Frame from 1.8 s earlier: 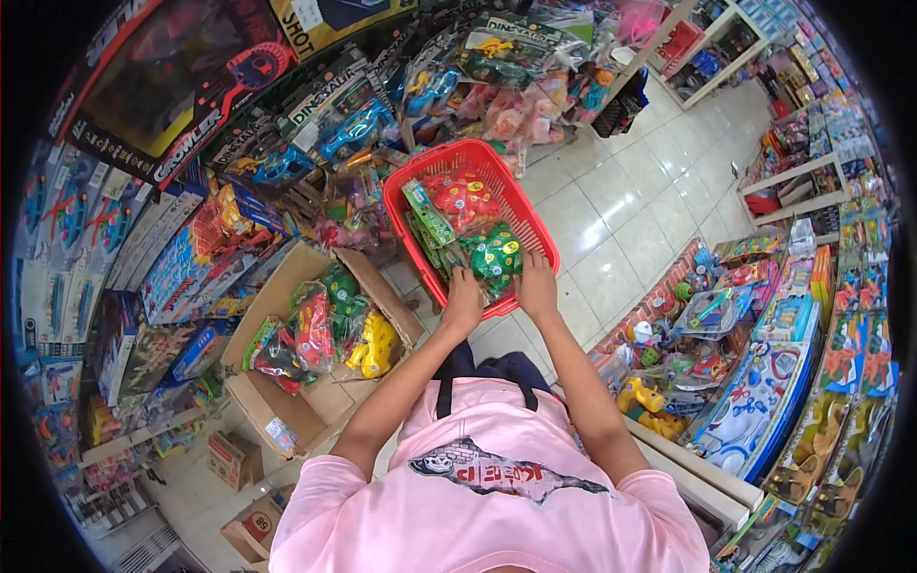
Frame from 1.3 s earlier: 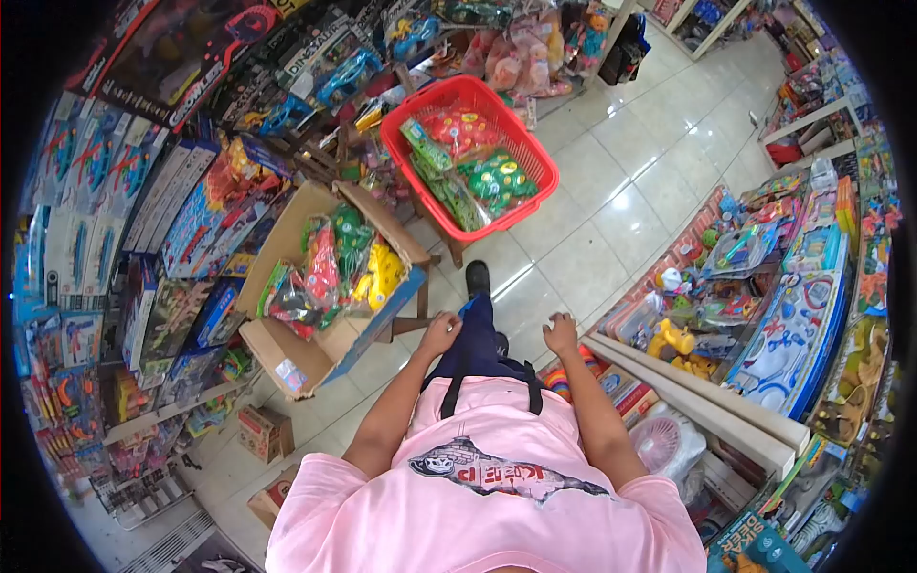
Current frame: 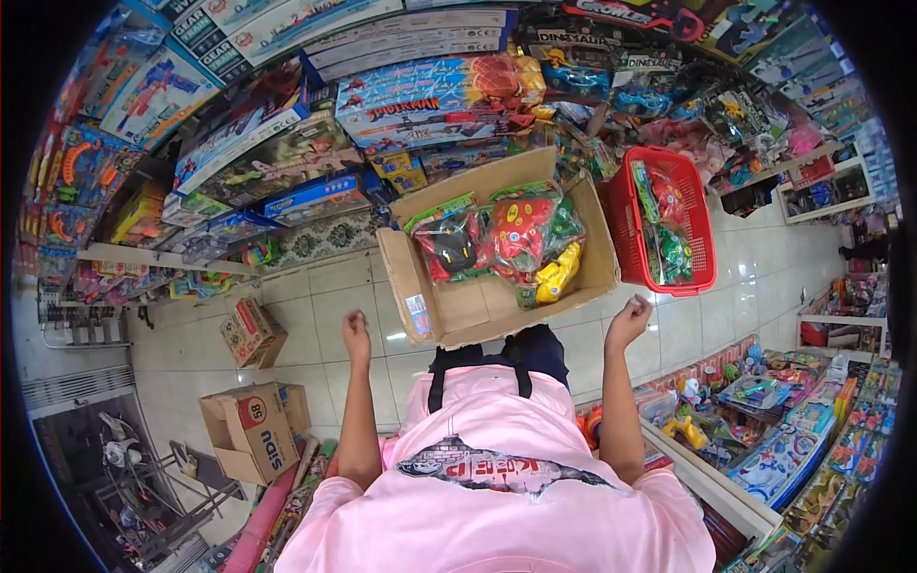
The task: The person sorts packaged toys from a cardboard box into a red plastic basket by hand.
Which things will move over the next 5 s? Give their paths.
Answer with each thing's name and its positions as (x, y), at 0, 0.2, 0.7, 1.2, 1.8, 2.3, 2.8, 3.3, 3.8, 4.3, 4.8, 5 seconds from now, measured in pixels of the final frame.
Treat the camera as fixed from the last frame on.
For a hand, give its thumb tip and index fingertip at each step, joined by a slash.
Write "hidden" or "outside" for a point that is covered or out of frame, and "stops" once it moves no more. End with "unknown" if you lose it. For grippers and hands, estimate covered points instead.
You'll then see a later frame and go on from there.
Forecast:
bagged red toy frog: (519, 229) (519, 229) (519, 228) (492, 220) (454, 302) (470, 351) (496, 393) (578, 462) (636, 464) (708, 393) (743, 347) (747, 350)
bagged red toy frog with black underside: (449, 242) (449, 242) (449, 242) (449, 242) (461, 239) (452, 247) (476, 271) (562, 409) (656, 454) (727, 387) (754, 326) (758, 323)
left hand: (360, 314)/(361, 313) (369, 247)/(363, 237) (487, 264)/(484, 247) (437, 245)/(398, 212) (461, 313)/(434, 306) (457, 368)/(442, 369) (492, 418)/(474, 417) (584, 484)/(564, 485) (646, 472)/(629, 478) (717, 397)/(703, 407) (752, 349)/(740, 355) (756, 351)/(744, 358)
right hand: (634, 298)/(636, 297) (609, 251)/(613, 247) (532, 242)/(540, 236) (512, 223)/(509, 207) (461, 208)/(460, 208) (460, 236)/(465, 231) (496, 246)/(494, 250) (577, 398)/(556, 390) (673, 459)/(649, 444) (744, 382)/(713, 374) (761, 329)/(732, 312) (761, 323)/(733, 306)

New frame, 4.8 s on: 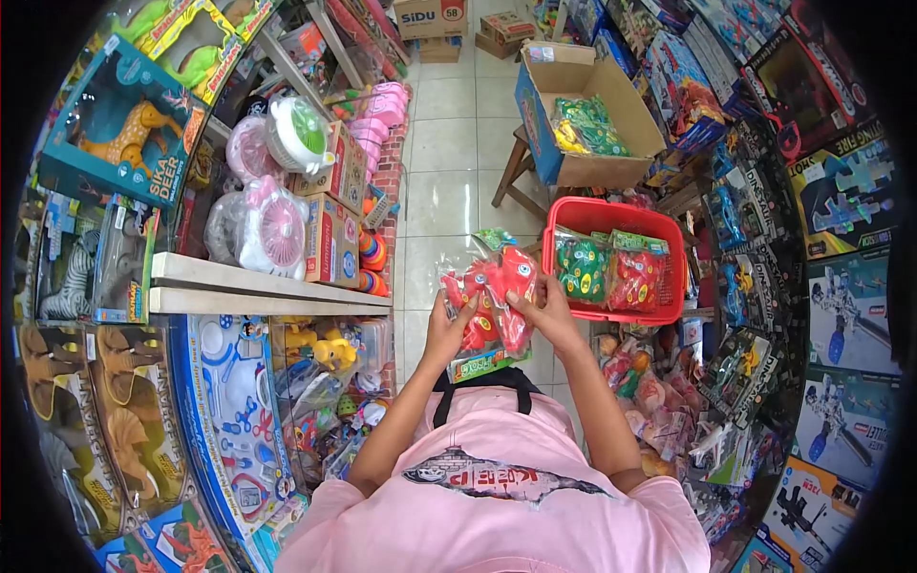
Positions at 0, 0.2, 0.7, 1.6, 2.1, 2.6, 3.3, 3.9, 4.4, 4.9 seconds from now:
bagged red toy frog: (474, 305) (471, 306) (509, 292) (518, 278) (520, 284) (566, 237) (653, 251) (644, 249) (650, 274) (643, 277)
bagged red toy frog with black underside: (514, 291) (519, 299) (573, 289) (626, 264) (594, 261) stops
left hand: (476, 300)/(467, 288) (472, 302)/(464, 288) (498, 284)/(494, 272) (517, 281)/(491, 270) (519, 287)/(500, 277) (578, 255)/(565, 243) (643, 239)/(633, 222) (651, 253)/(627, 240) (652, 285)/(653, 247) (646, 292)/(653, 262)
right hand: (510, 297)/(531, 276) (519, 299)/(537, 283) (576, 286)/(578, 272) (630, 259)/(648, 249) (590, 272)/(618, 256) (628, 264)/(637, 245) (705, 234)/(696, 227) (692, 247)/(682, 248) (666, 281)/(690, 258) (660, 284)/(682, 262)

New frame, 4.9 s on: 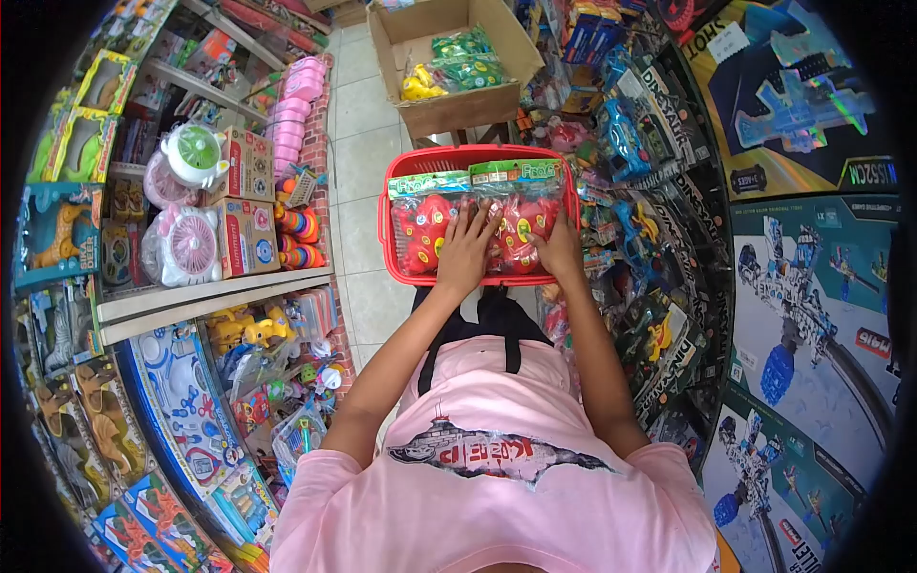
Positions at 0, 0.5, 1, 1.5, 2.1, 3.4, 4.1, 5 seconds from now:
bagged yellow toy frog: (421, 83) (421, 83) (421, 83) (421, 83) (421, 83) (421, 83) (427, 39) outside
left hand: (499, 250)/(500, 213) (398, 257)/(396, 239) (332, 348)/(330, 346) (307, 359)/(308, 358) (271, 222)/(274, 227) outside (412, 1)/(429, 4) outside
right hand: (531, 235)/(567, 204) (479, 244)/(497, 224) (410, 297)/(417, 298) (431, 321)/(439, 330) (363, 157)/(368, 161) (391, 38)/(401, 37) (441, 21)/(441, 28) (434, 57)/(447, 59)

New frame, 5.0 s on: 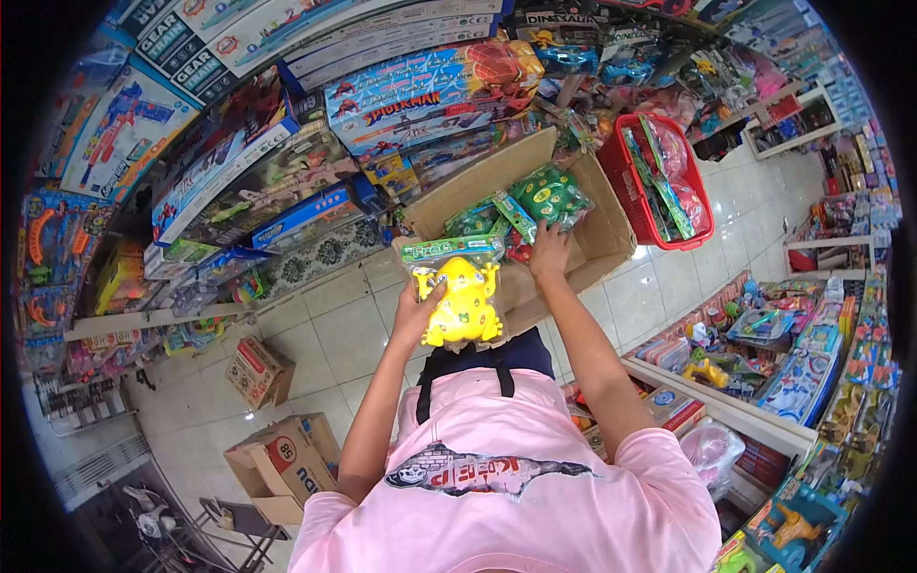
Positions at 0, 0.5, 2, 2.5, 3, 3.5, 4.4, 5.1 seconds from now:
bagged yellow toy frog: (460, 298) (463, 278) (502, 378) (500, 391) (587, 387) (622, 343) (632, 170) (616, 164)
bagged green toy frog: (549, 201) (555, 228) (539, 437) (531, 436) (610, 435) (670, 403) (706, 226) (669, 195)
left hand: (444, 286)/(438, 276) (448, 264)/(444, 251) (506, 390)/(516, 361) (521, 394)/(534, 370) (601, 389)/(603, 373) (640, 340)/(637, 322) (636, 146)/(625, 140) (614, 141)/(605, 138)
right hand: (541, 246)/(547, 228) (609, 244)/(612, 245) (537, 460)/(578, 443) (557, 452)/(579, 443) (645, 459)/(634, 450) (691, 435)/(689, 426) (729, 246)/(728, 242) (686, 216)/(692, 212)

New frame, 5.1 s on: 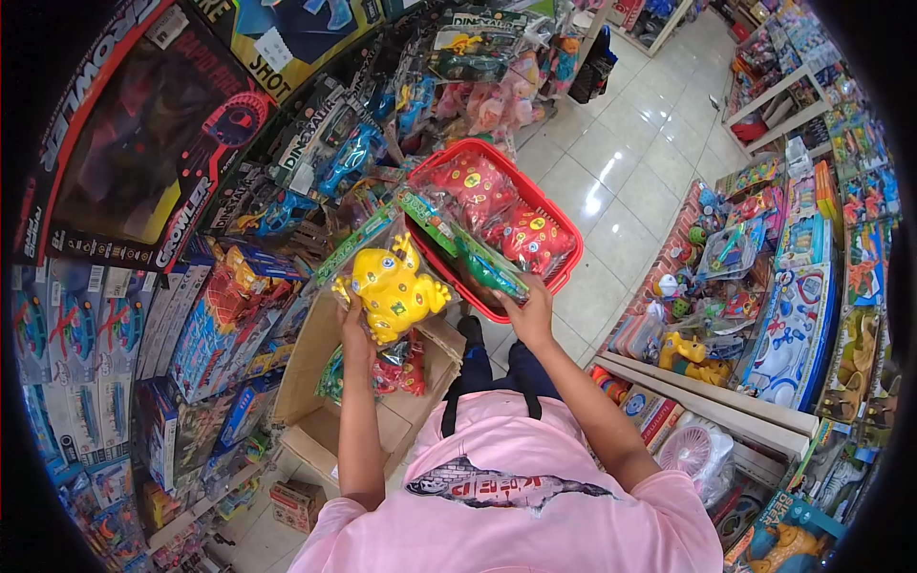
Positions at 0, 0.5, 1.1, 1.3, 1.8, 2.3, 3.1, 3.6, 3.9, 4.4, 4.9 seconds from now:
bagged yellow toy frog: (391, 286) (406, 289) (442, 287) (429, 233) (431, 233) (422, 219) (433, 226) (443, 239) (443, 239) hidden hidden
bagged green toy frog: (483, 264) (471, 263) (481, 280) (484, 285) (484, 285) (484, 285) (484, 285) (484, 285) (484, 285) (484, 285) hidden
left hand: (352, 294)/(354, 281) (369, 290)/(370, 279) (408, 274)/(411, 262) (393, 231)/(380, 209) (415, 220)/(402, 206) (406, 213)/(399, 195) (441, 248)/(440, 238) (540, 385)/(543, 372) (497, 419)/(494, 412) (409, 486)/(399, 480) (364, 465)/(364, 462)
right hand: (501, 294)/(511, 280) (497, 298)/(499, 292) (475, 263)/(473, 250) (462, 244)/(464, 227) (458, 251)/(467, 245) (447, 236)/(457, 225) (465, 261)/(464, 243) (575, 381)/(575, 375) (550, 452)/(555, 450) (512, 504)/(510, 506) (498, 484)/(496, 486)

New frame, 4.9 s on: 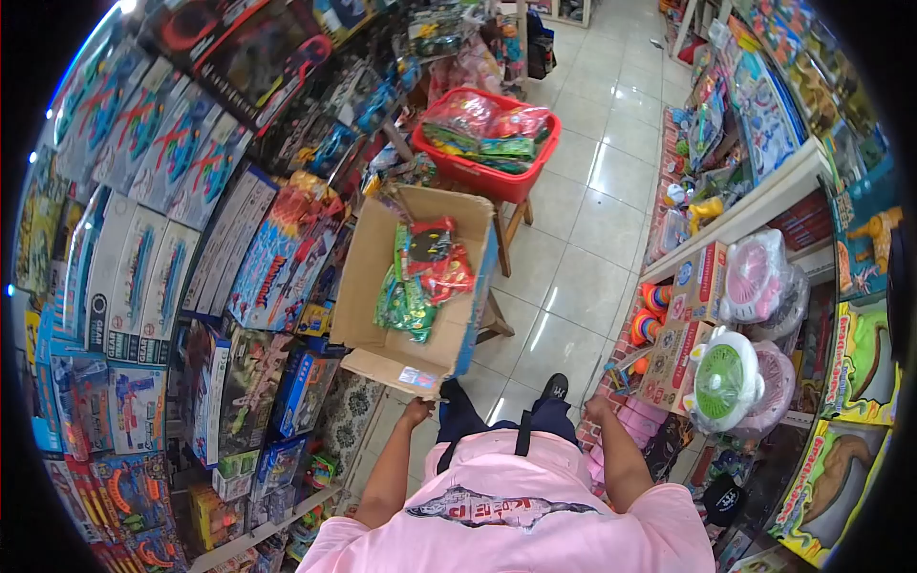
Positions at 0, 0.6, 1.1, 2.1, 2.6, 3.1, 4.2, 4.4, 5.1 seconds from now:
bagged green toy frog: (405, 305) (405, 305) (414, 301) (374, 269) (345, 309) (335, 327) (337, 317) (319, 310) (327, 299)
bagged red toy frog: (449, 275) (449, 275) (449, 275) (449, 275) (449, 275) (440, 297) (320, 301) (316, 313) (342, 305)
left hand: (434, 399)/(435, 401) (319, 338)/(325, 342) (397, 314)/(394, 306) (335, 306)/(345, 297) (311, 326)/(313, 312) (304, 341)/(306, 329) (308, 328)/(318, 311) (295, 333)/(316, 316) (311, 322)/(328, 311)
right hand: (585, 404)/(584, 409) (508, 332)/(512, 326) (423, 319)/(430, 326) (360, 302)/(373, 306) (434, 286)/(452, 275) (445, 304)/(477, 305) (323, 330)/(345, 311) (307, 347)/(323, 340) (345, 361)/(360, 345)

